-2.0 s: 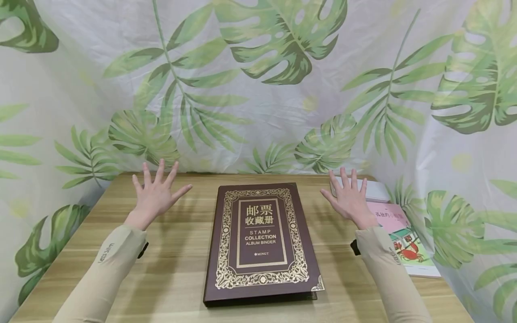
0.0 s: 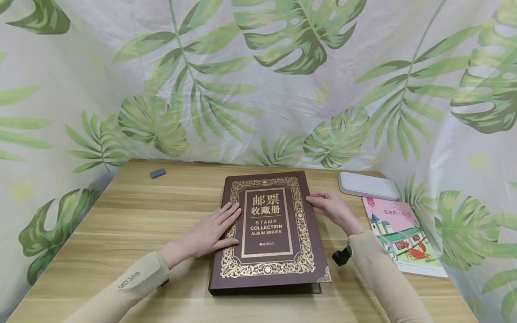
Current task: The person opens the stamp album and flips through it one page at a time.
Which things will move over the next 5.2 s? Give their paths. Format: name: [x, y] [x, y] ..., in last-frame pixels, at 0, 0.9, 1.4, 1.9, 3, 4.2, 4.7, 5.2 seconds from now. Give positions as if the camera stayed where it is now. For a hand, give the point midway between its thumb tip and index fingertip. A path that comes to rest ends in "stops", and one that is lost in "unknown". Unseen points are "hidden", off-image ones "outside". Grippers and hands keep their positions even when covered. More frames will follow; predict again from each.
brown stamp album binder: [267, 231] [260, 227] [256, 228] [253, 232] [228, 234] [229, 237] [228, 240] [230, 242]
left hand: [231, 223] [220, 217] [220, 180] [227, 144] [176, 146] [131, 192] [130, 211] [136, 220]
right hand: [297, 197] [282, 166] [257, 166] [229, 178] [276, 203] [296, 205] unknown

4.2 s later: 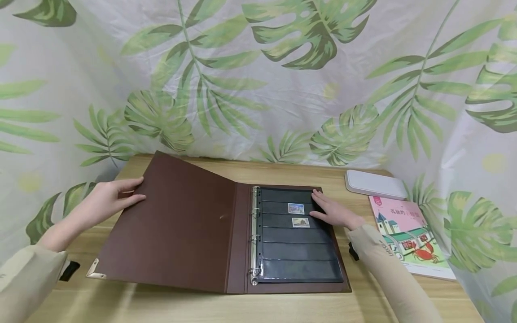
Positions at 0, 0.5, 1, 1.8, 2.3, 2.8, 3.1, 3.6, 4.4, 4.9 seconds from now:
black album page with blue and yellow stamps: [296, 234] [296, 234] [296, 234] [296, 234] [296, 234] [296, 234] [303, 227] [302, 226] [299, 230] [297, 229]
left hand: [137, 187] [137, 206] [142, 215] [155, 222] stops

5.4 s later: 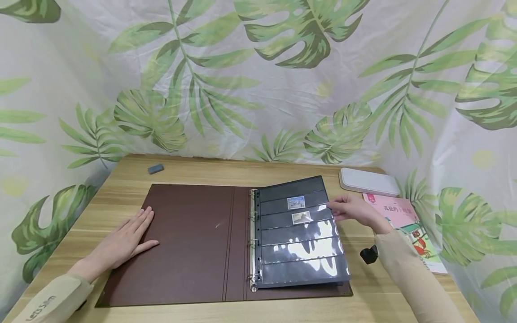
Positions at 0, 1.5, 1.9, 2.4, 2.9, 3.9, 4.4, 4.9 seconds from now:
black album page with blue and yellow stamps: [296, 232] [296, 221] [289, 217] [275, 215] [268, 216] [237, 220] [214, 219] [207, 228]
left hand: [148, 226] [149, 224] [167, 210] [232, 183] [262, 183] [226, 182] [184, 196] [167, 214]
right hand: [317, 208] [306, 180] [296, 174] [274, 167] [261, 165] [280, 178] [297, 190] [302, 199]

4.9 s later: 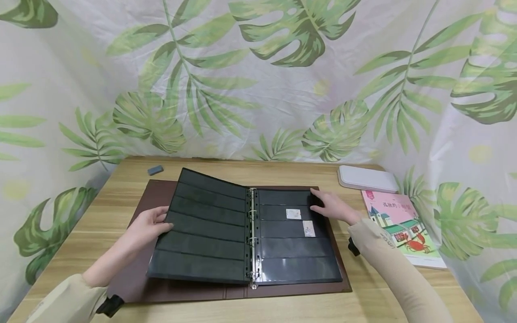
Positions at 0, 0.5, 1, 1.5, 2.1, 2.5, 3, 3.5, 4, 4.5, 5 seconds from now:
black album page with blue and yellow stamps: [206, 227] [208, 235] stops
black album page with two pale stamps: [295, 235] [295, 235] [295, 235] [295, 235] [295, 235] [294, 235] [295, 235] [294, 235] [295, 235] [296, 227] [295, 222]
left hand: [166, 214] [160, 227] [160, 222] [179, 236] stops
right hand: [300, 197] [300, 200] [300, 201] [300, 200] [296, 201] [292, 203] [300, 197] [309, 197] [312, 215] [314, 200] [310, 190]

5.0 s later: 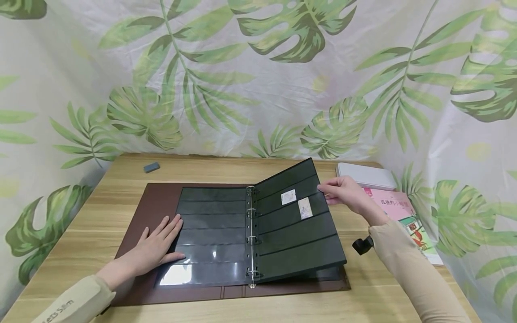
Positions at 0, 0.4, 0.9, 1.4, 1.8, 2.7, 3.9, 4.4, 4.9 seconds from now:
black album page with two pale stamps: [294, 221] [294, 217] [285, 214] [270, 211] [262, 209] [248, 216] [203, 227] [204, 234] [208, 235]
right hand: [309, 188] [307, 180] [292, 170] [268, 169] [255, 167] [251, 170] [298, 194] stops

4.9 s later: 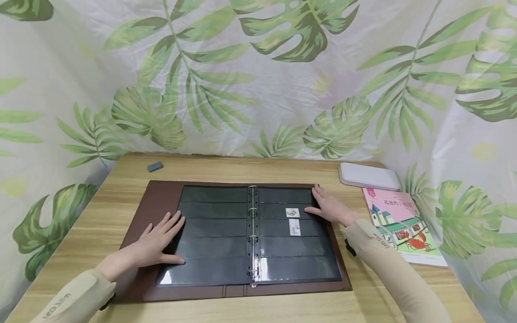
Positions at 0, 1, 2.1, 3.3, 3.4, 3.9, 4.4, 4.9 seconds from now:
black album page with two white illustrated stamps: [296, 233] [295, 234] [295, 230] [296, 217] [295, 215] [276, 210] [253, 210] [237, 216]
right hand: [299, 198] [293, 203] [311, 200] [309, 184] [305, 181] [276, 172] [247, 173] [251, 176]

